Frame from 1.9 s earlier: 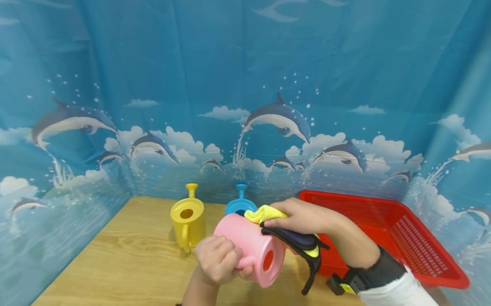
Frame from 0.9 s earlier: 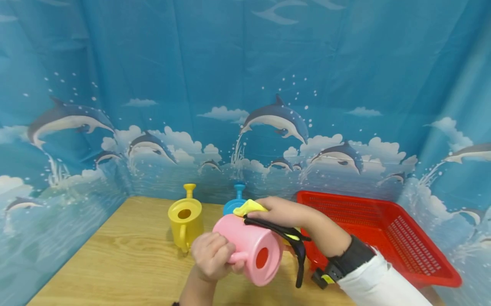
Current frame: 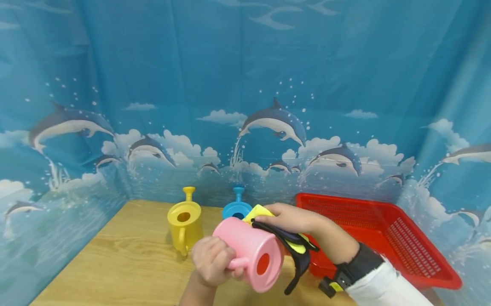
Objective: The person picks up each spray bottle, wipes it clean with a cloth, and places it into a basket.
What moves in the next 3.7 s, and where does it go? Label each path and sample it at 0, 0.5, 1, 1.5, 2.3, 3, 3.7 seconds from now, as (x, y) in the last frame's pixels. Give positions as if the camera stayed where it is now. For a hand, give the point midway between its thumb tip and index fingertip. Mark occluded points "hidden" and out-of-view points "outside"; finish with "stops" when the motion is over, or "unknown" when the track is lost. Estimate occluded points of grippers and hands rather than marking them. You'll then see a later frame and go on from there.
pink watering can: (248, 251) (246, 250) (241, 247) (238, 247) (233, 245) (239, 252) (234, 245)
yellow and dark gray cloth: (282, 235) (275, 230) (284, 235) (291, 245) (302, 260) (316, 262) (321, 257)
left hand: (236, 263) (231, 260) (225, 257) (219, 255) (215, 251) (219, 249) (213, 230)
right hand: (253, 222) (243, 218) (253, 223) (263, 234) (268, 252) (288, 254) (300, 242)

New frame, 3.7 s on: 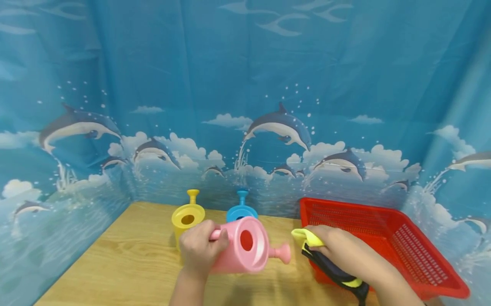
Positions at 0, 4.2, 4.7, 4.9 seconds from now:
pink watering can: (239, 247) hidden hidden (401, 249)

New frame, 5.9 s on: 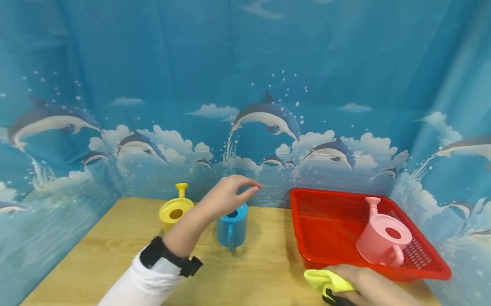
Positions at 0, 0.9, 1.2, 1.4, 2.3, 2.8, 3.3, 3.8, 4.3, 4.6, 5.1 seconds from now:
yellow watering can: (175, 216) (175, 216) (175, 216) (175, 216) (175, 216) (177, 226) (175, 226) (173, 227) (158, 225) stops
yellow and dark gray cloth: (328, 285) (324, 278) (324, 278) (324, 276) (323, 276) (323, 277) (324, 275) (323, 274) (323, 271) stops
left hand: (260, 191) (159, 211) (157, 222) (161, 225) (175, 235) (174, 238) (168, 235) (162, 231) (145, 228) (141, 228) (133, 228)
right hand: (328, 293) (322, 286) (321, 285) (321, 284) (321, 285) (321, 285) (322, 282) (322, 281) (322, 276) stops

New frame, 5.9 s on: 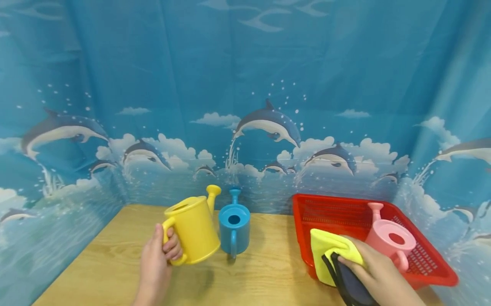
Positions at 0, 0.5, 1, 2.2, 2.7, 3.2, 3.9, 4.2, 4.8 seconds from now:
yellow watering can: (193, 229) (226, 232) (254, 239) (263, 241) (260, 238) (259, 235) (257, 255) (255, 252) (256, 234)
yellow and dark gray cloth: (338, 262) (340, 254) (338, 244) (288, 254) (282, 258) (280, 258) (276, 237) (276, 241) (276, 259)
left hand: (162, 230) (197, 226) (226, 227) (252, 241) (240, 235) (235, 233) (245, 239) (239, 237) (229, 233)
right hand: (334, 252) (345, 242) (351, 237) (272, 262) (264, 281) (261, 276) (264, 238) (262, 249) (265, 285)

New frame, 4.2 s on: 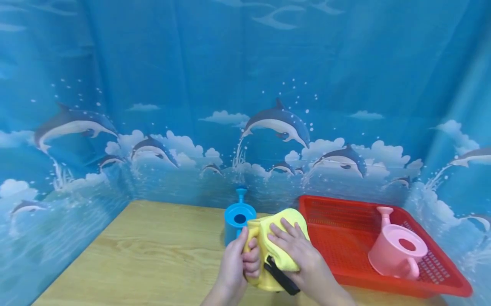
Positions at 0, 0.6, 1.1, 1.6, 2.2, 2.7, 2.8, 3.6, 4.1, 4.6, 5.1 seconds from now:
yellow watering can: (262, 253) (264, 235) (262, 244) (261, 246) (256, 235) (266, 242) (267, 243) (260, 236) (257, 231) (273, 244) (273, 245)
yellow and dark gray cloth: (284, 243) (284, 261) (285, 244) (285, 237) (281, 263) (291, 247) (291, 242) (288, 241) (292, 265) (303, 244) (302, 232)
left hand: (246, 237) (237, 233) (242, 236) (240, 235) (227, 227) (239, 233) (241, 235) (227, 228) (220, 225) (238, 235) (239, 237)
right hand: (269, 250) (272, 287) (275, 250) (273, 240) (272, 271) (282, 243) (284, 234) (280, 233) (284, 259) (297, 235) (299, 224)

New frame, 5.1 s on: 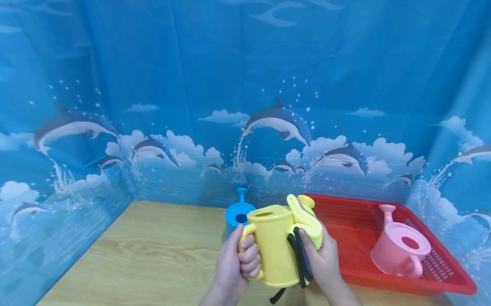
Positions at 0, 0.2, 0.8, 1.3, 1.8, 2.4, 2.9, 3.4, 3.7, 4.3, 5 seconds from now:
yellow watering can: (275, 245) (273, 242) (261, 231) (278, 244) (276, 242) (268, 235) (262, 231) (267, 238) (263, 233) (259, 229) (260, 227)
yellow and dark gray cloth: (304, 232) (304, 236) (302, 255) (312, 230) (311, 220) (308, 240) (308, 258) (314, 253) (312, 252) (319, 248) (328, 243)
left hand: (240, 237) (237, 235) (222, 231) (236, 239) (233, 239) (224, 237) (218, 237) (222, 240) (219, 238) (225, 239) (237, 243)
right hand: (301, 223) (299, 229) (295, 244) (305, 221) (305, 212) (302, 229) (304, 248) (312, 242) (310, 243) (328, 240) (338, 237)

